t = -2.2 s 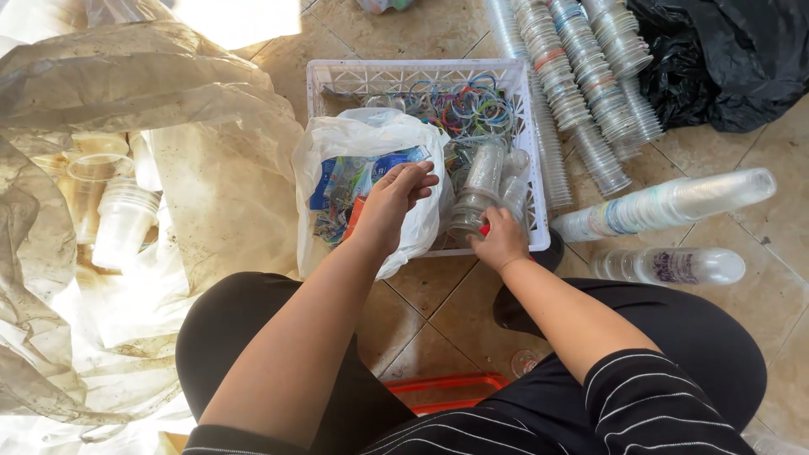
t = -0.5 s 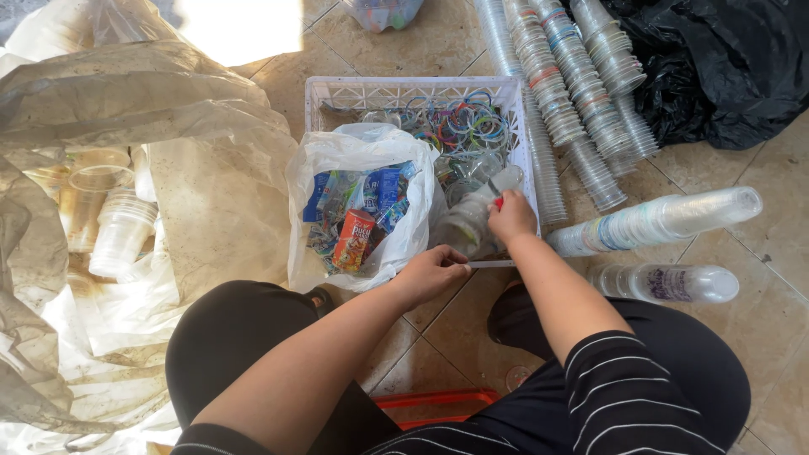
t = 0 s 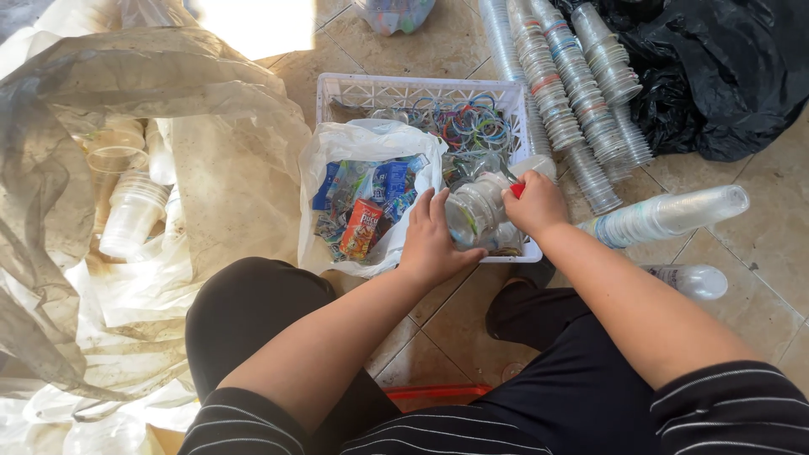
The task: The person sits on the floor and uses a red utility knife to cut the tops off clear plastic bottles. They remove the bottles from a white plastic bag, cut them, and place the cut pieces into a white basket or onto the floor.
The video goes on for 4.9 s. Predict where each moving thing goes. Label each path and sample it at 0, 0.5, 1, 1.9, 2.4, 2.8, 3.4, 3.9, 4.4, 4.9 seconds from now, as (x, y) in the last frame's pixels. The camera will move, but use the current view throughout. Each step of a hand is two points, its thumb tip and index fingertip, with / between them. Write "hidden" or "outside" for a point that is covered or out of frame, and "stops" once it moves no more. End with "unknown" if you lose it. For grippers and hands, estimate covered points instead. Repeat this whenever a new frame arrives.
red utility knife: (516, 188) (509, 193) (538, 219) (523, 229) (523, 229) (524, 232) (544, 239) (569, 218) (568, 209) (564, 209)
short stack of clear plastic cups: (478, 209) (473, 210) (459, 197) (457, 170) (456, 169) (456, 171) (455, 183) (479, 211) (483, 224) (452, 329)
clear plastic cup: (526, 177) (508, 188) (513, 177) (516, 129) (517, 128) (514, 136) (525, 145) (557, 137) (525, 144) (484, 181)
left hand: (484, 255)/(444, 190) (469, 256)/(442, 189) (454, 222)/(414, 185) (438, 188)/(405, 184) (433, 187)/(403, 181) (441, 195)/(399, 183) (444, 201)/(402, 180) (464, 259)/(445, 194) (468, 264)/(453, 202) (445, 166)/(435, 184)
right hand: (509, 197)/(520, 191) (498, 201)/(504, 203) (505, 168)/(510, 172) (499, 172)/(491, 155) (497, 174)/(483, 152) (493, 180)/(483, 156) (524, 165)/(519, 143) (571, 148)/(571, 128) (558, 148)/(549, 121) (507, 199)/(490, 179)

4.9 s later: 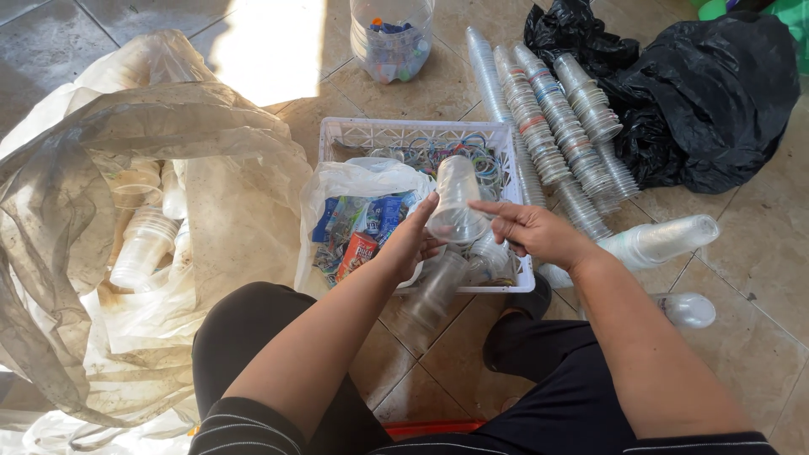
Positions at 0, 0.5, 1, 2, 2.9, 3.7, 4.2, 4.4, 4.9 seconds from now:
red utility knife: (549, 229) (544, 229) (601, 204) (712, 327) outside (783, 348) (696, 339) (672, 332) (686, 332)
clear plastic cup: (458, 200) (462, 211) (525, 187) (681, 300) (806, 315) (731, 291) (664, 313) (645, 312) (653, 309)
clear cup with purple print: (676, 310) (676, 310) (676, 310) (676, 310) (739, 301) (614, 272) (537, 260) (535, 259) (544, 256)
left hand: (436, 192)/(430, 209) (457, 252)/(435, 197) (472, 276)/(458, 210) (460, 354)/(471, 332) (484, 327)/(486, 311) (572, 261)/(571, 257) (506, 255)/(498, 254) stops
right hand: (495, 221)/(478, 203) (496, 211)/(509, 176) (555, 192)/(576, 169) (687, 298)/(716, 292) outside (796, 309)/(798, 298) (672, 309)/(703, 307) (647, 308)/(676, 306) (679, 295)/(700, 299)

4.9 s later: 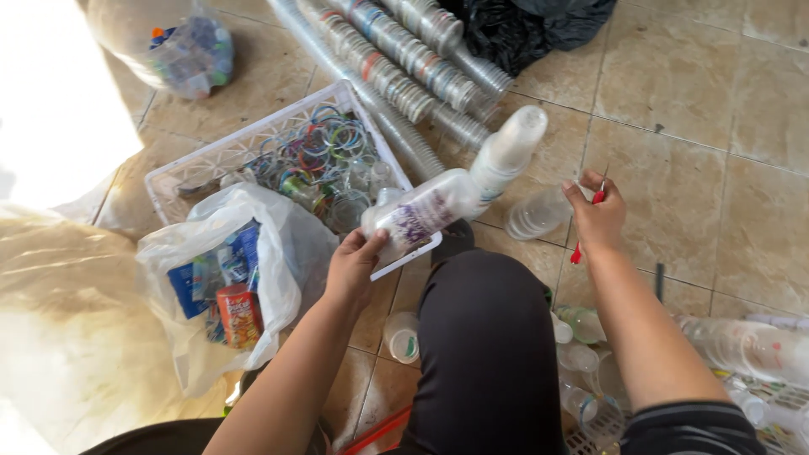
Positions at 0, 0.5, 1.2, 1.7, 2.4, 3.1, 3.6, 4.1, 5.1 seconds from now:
red utility knife: (590, 215) (532, 227) (540, 204) (473, 208) (487, 208) (619, 222) (651, 227) (605, 221) (445, 201)
short stack of clear plastic cups: (403, 337) (403, 337) (403, 337) (403, 337) (403, 337) (403, 337) (403, 337) (414, 338) (332, 227)
clear plastic cup: (551, 207) (567, 201) (567, 201) (567, 201) (567, 201) hidden hidden hidden hidden
clear cup with purple print: (423, 212) (453, 211) (472, 188) (425, 224) (415, 224) (436, 224) stops
stained clear plastic cup: hidden hidden (328, 201) (359, 211) (397, 205) (561, 199) (547, 209) stops
left hand: (386, 235)/(379, 231) (411, 234)/(401, 227) (330, 228)/(328, 218) (353, 242)/(355, 238) (407, 258)/(394, 244) (408, 297)/(405, 285) (398, 323)/(400, 320) (419, 358)/(424, 324) (261, 251)/(252, 251)
right hand: (568, 183)/(592, 174) (498, 215)/(501, 187) (517, 184)/(520, 162) (436, 218)/(446, 188) (448, 212)/(455, 168) (580, 201)/(615, 183) (636, 178)/(651, 169) (596, 156)/(593, 138) (389, 176)/(399, 176)

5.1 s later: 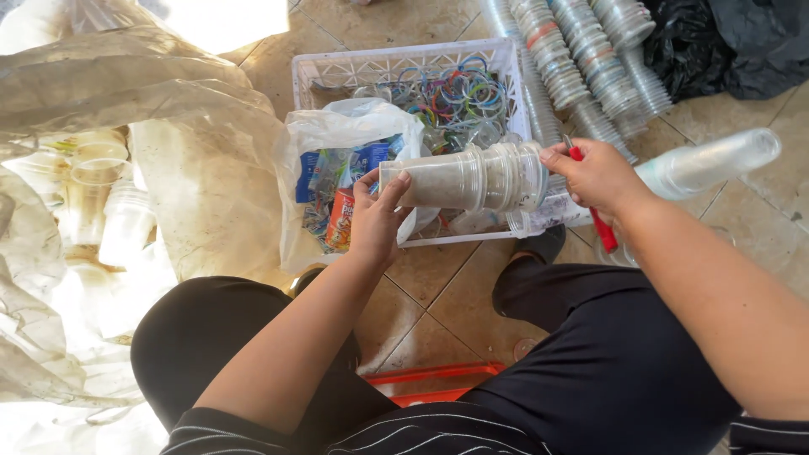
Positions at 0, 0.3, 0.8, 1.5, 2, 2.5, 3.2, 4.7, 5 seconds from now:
red utility knife: (592, 202) (578, 191) (588, 186) (594, 184) (567, 195) (536, 210) (558, 200) (602, 176) (742, 166)
short stack of clear plastic cups: (474, 179) (476, 168) (487, 170) (504, 156) (503, 196) (488, 226) (461, 190) stops
clear plastic cup: hidden hidden hidden hidden hidden hidden hidden (517, 140) (644, 83)
clear plastic cup with brownish rim: (423, 182) (430, 173) (447, 175) (442, 166) (441, 159) (454, 174) (452, 167) (411, 137) (417, 135)
left hand: (406, 172)/(379, 169) (401, 163)/(382, 160) (413, 164)/(399, 162) (408, 165)/(393, 161) (384, 159)/(396, 156) (391, 169)/(408, 161) (416, 182)/(402, 141) (377, 153)/(366, 129) (377, 152)/(372, 132)
right hand: (548, 154)/(552, 159) (545, 151)/(550, 152) (556, 145)/(559, 147) (565, 139)/(570, 138) (535, 180)/(542, 181) (507, 213)/(512, 206) (518, 155)/(519, 166) (566, 139)/(567, 141) (725, 110)/(724, 117)

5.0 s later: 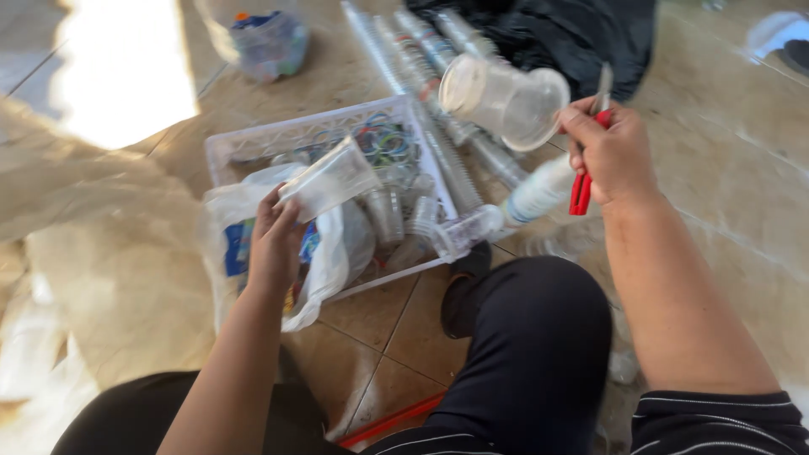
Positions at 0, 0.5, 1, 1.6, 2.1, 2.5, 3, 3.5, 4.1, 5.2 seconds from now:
red utility knife: (590, 152) (607, 267) (573, 276) (586, 280) (604, 232) (588, 222) (633, 215) (461, 190) (429, 211) (404, 232)
clear plastic cup: (503, 101) (622, 202) (594, 226) (571, 229) (570, 227) (562, 232) (602, 239) stops
clear plastic cup with brownish rim: (329, 179) (351, 191) (363, 200) (363, 203) (365, 202) (369, 202) (364, 188) (349, 181) (334, 167) (302, 191)
left hand: (293, 202)/(286, 186) (307, 207)/(308, 190) (318, 213)/(319, 194) (317, 216)/(318, 197) (320, 214)/(319, 195) (324, 215)/(324, 196) (320, 208)/(321, 185) (291, 202)/(304, 184) (279, 191)/(301, 183) (310, 235)/(273, 190)
right hand: (565, 112)/(566, 117) (623, 237)/(625, 237) (585, 248)/(585, 248) (610, 245)/(609, 251) (577, 216)/(593, 208) (571, 216)/(585, 211) (641, 170)/(658, 166) (445, 127)/(421, 116) (399, 178)/(375, 155) (356, 182)/(351, 182)

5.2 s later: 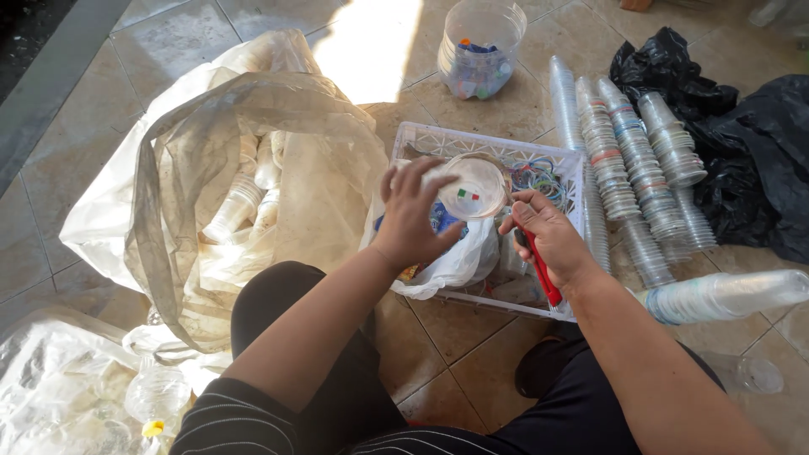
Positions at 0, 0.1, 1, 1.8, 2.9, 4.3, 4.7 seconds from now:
red utility knife: (538, 262) (529, 265) (487, 238) (484, 238) (478, 226) (509, 250) (504, 248)
clear plastic cup with brownish rim: (470, 190) (464, 192) (439, 257) (434, 258) (427, 250) (438, 241) (432, 250)
left hand: (464, 226)/(459, 177) (455, 229)/(463, 207) (446, 212)/(448, 212) (444, 211)/(445, 215) (447, 211)/(444, 208) (430, 188)/(432, 196) (437, 202)/(439, 194)
right hand: (519, 202)/(513, 200) (511, 203)/(504, 204) (473, 228)/(461, 203) (474, 230)/(459, 208) (468, 228)/(458, 208) (488, 209)/(470, 191) (482, 219)/(466, 204)

